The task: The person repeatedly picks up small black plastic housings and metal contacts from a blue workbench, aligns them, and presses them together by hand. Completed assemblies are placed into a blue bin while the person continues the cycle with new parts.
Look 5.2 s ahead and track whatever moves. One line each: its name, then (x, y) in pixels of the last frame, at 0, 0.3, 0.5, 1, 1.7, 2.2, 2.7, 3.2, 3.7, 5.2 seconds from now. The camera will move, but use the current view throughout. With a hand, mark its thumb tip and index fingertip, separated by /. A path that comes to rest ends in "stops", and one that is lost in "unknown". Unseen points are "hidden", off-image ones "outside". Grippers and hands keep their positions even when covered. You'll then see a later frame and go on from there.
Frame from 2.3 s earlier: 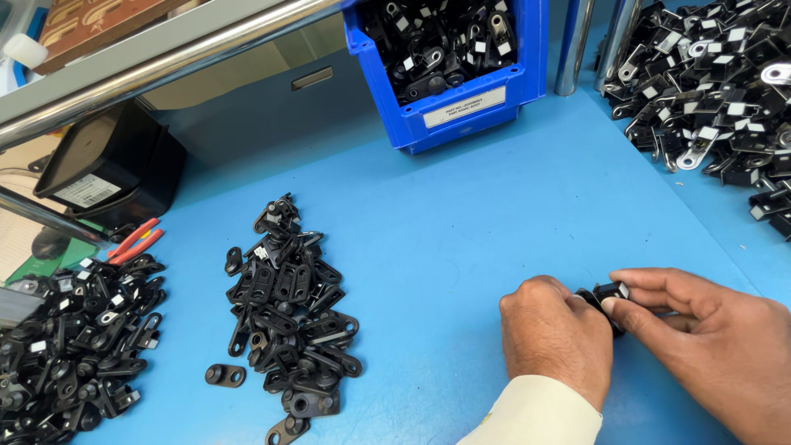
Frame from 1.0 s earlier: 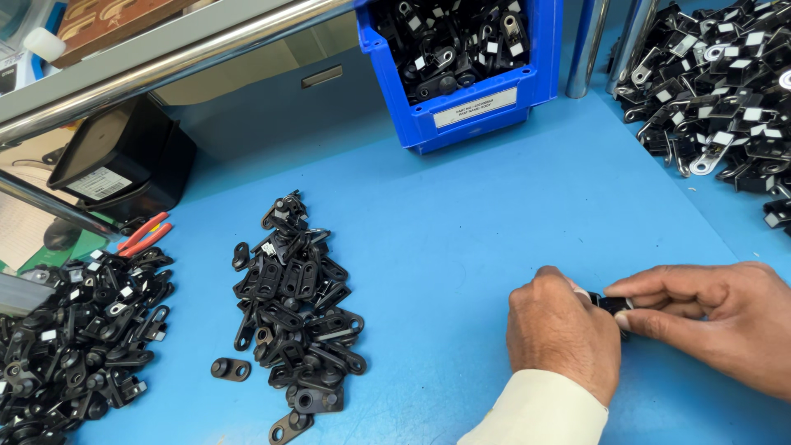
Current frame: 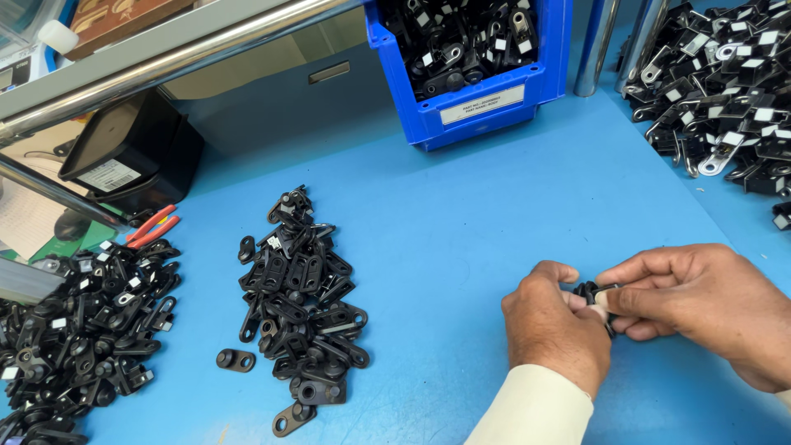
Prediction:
black oval housing: (590, 300) (588, 300) (587, 299) (598, 317) (597, 303) (600, 309) (599, 317) (593, 306) (601, 309) (584, 289)
black switch with metal contact: (606, 293) (603, 296) (602, 296) (607, 317) (606, 303) (608, 308) (610, 319) (598, 303) (606, 307) (589, 286)
left hand: (590, 313)/(570, 282) (570, 312)/(547, 274) (579, 315)/(555, 277) (597, 349)/(578, 306) (606, 320)/(586, 284) (616, 329)/(595, 292) (604, 340)/(597, 308) (603, 328)/(582, 284) (604, 327)/(591, 287) (599, 306)/(578, 273)
right hand: (613, 298)/(611, 291) (610, 308)/(606, 295) (612, 309)/(611, 301) (609, 295)/(612, 297) (626, 293)/(626, 313) (630, 304)/(631, 325) (640, 311)/(627, 323) (629, 321)/(622, 329) (631, 313)/(618, 326) (627, 299)/(600, 314)

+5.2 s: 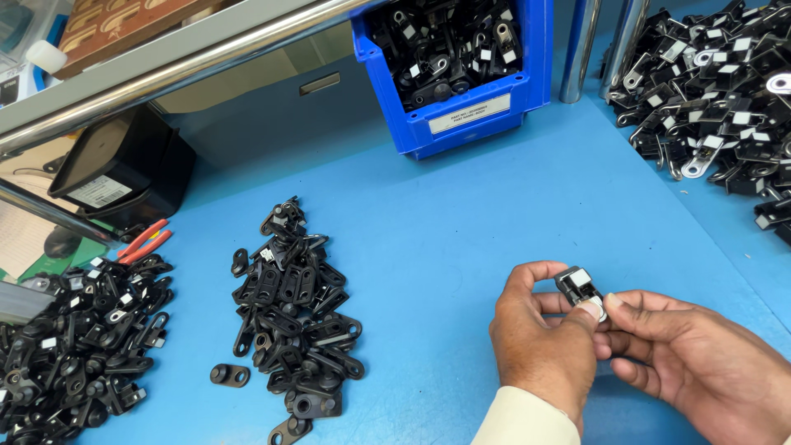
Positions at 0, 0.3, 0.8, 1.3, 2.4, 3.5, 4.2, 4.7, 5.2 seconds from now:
black oval housing: (577, 292) (567, 286) (570, 286) (567, 275) (597, 268) (601, 282) (588, 281) (606, 294) (602, 293)
black switch with metal contact: (582, 289) (571, 287) (567, 287) (566, 276) (599, 271) (605, 286) (597, 284) (611, 299) (607, 295)
left hand: (592, 308)/(570, 277) (581, 301)/(558, 274) (584, 294)/(549, 274) (584, 272)/(539, 266) (590, 265)/(577, 265) (589, 281)/(576, 284) (587, 284)/(571, 281) (595, 294)/(590, 305) (599, 301)/(589, 305)
right hand: (620, 300)/(595, 316) (611, 305)/(606, 303) (611, 301)/(595, 308) (617, 281)/(596, 291) (630, 268)/(606, 281) (628, 297)/(619, 306) (627, 292)/(620, 280) (637, 286)/(625, 284) (632, 304)/(630, 278)

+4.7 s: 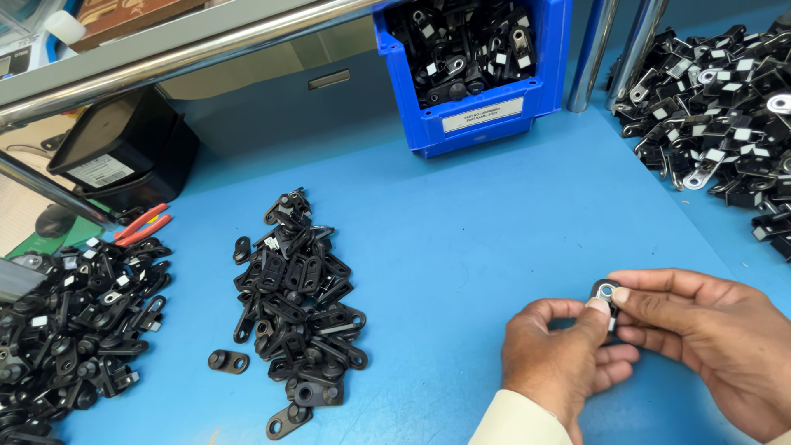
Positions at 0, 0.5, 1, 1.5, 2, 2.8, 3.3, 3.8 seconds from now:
black oval housing: (603, 300) (599, 299) (605, 303) (598, 298) (602, 302) (590, 284) (600, 297) (597, 291)
black switch with metal contact: (608, 305) (604, 302) (607, 306) (599, 299) (605, 304) (596, 286) (601, 295) (601, 288)
left hand: (594, 299)/(588, 310) (597, 306)/(588, 310) (591, 303)/(590, 306) (580, 293)/(582, 306) (605, 307)/(592, 307) (595, 296)/(575, 292) (591, 294)/(589, 307) (603, 301)/(588, 313)
right hand: (633, 294)/(621, 293) (627, 311)/(626, 286) (625, 302)/(622, 294) (629, 304)/(627, 288) (631, 305)/(621, 320) (625, 283)/(614, 297) (622, 299)/(611, 316) (646, 291)/(633, 294)

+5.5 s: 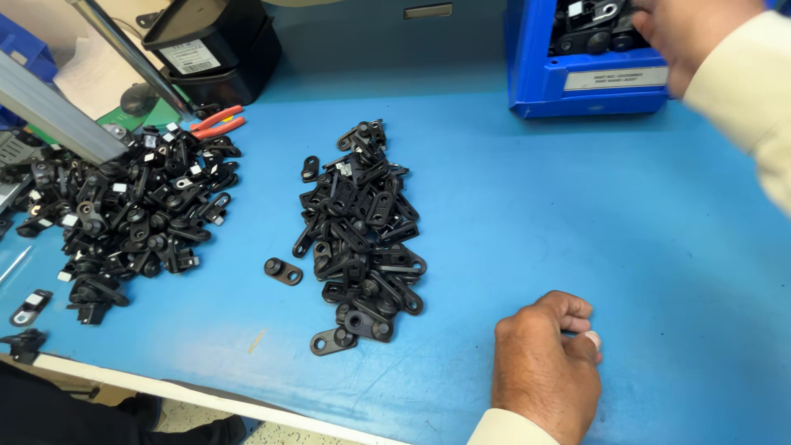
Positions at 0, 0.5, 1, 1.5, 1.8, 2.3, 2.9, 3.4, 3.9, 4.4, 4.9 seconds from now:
black oval housing: hidden hidden hidden (385, 199) (502, 211) (589, 296) (597, 303) (612, 314) (628, 325) (649, 345) (641, 359)
black switch with metal contact: hidden hidden hidden hidden hidden (748, 266) (673, 255) (673, 281) (682, 285) (656, 323) (643, 347)
left hand: (584, 339)/(587, 319) (578, 338)/(585, 323) (388, 221)/(378, 204) (392, 213)/(376, 201) (507, 208)/(502, 192) (580, 297)/(573, 292) (589, 318)/(572, 311) (565, 318)/(570, 313) (608, 303)/(596, 307) (621, 315)/(619, 333) (610, 313)/(618, 333)

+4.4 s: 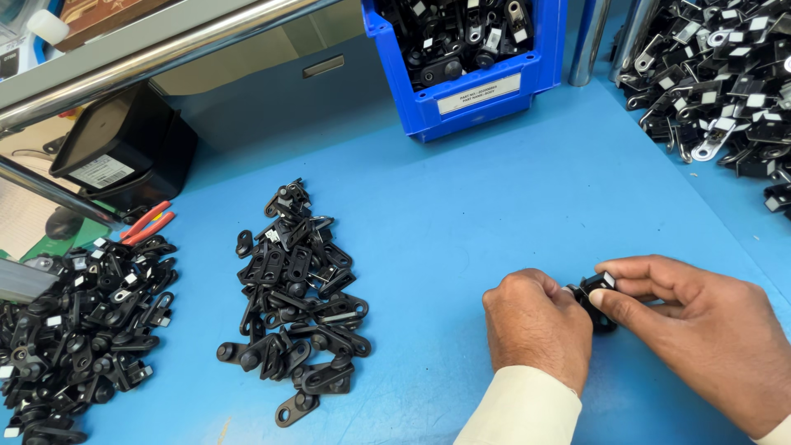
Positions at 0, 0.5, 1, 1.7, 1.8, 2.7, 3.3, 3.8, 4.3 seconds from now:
black oval housing: (592, 310) (590, 326) (589, 301) (580, 292) (574, 288) (598, 298) (592, 296) (589, 289) (597, 287)
black switch with metal contact: (599, 286) (595, 312) (597, 286) (593, 281) (589, 281) (603, 294) (600, 297) (595, 285) (602, 282)
left hand: (562, 290)/(566, 308) (553, 291)/(564, 308) (576, 298)/(574, 295) (575, 313)/(567, 292) (580, 311)/(562, 282) (615, 310)/(584, 276) (595, 309)/(580, 285) (601, 302)/(584, 261) (605, 297)/(589, 263)
right hand: (604, 302)/(603, 274) (595, 327)/(586, 292) (605, 299)/(602, 280) (606, 282)/(601, 275) (600, 285)/(597, 275) (619, 285)/(620, 312) (624, 292)/(623, 302) (620, 301)/(609, 317) (626, 291)/(611, 309)

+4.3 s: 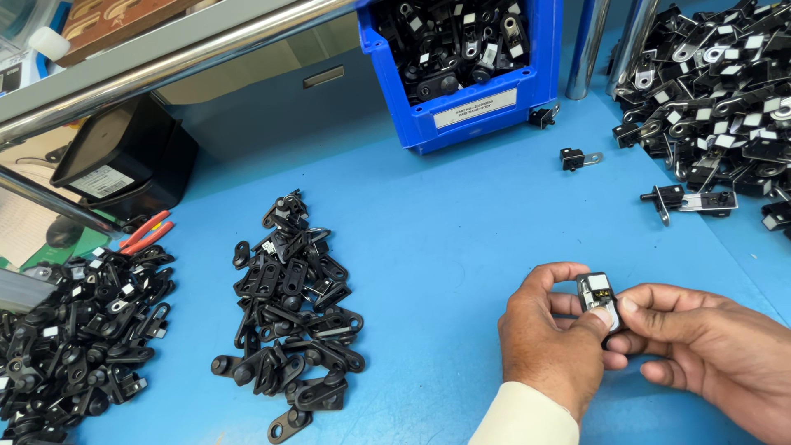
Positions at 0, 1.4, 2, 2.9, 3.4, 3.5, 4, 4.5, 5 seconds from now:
black oval housing: (596, 300) (586, 299) (591, 282) (578, 277) (583, 276) (575, 274) (586, 284) (521, 209) hidden
black switch with metal contact: (601, 295) (584, 300) (599, 288) (584, 278) (592, 278) (586, 272) (593, 278) (521, 201) hidden
left hand: (603, 312)/(587, 277) (604, 295)/(571, 274) (608, 284)/(591, 267) (576, 268)/(574, 273) (588, 269)/(572, 265) (586, 268)/(567, 266) (604, 304)/(567, 276) (535, 316)/(506, 294) (535, 350)/(537, 330)
right hand: (626, 304)/(611, 322) (629, 296)/(618, 302) (637, 277)/(621, 280) (615, 281)/(602, 288) (616, 287)/(600, 294) (622, 289)/(605, 293) (625, 264)/(609, 270) (538, 181)/(532, 180) (503, 34)/(511, 23)

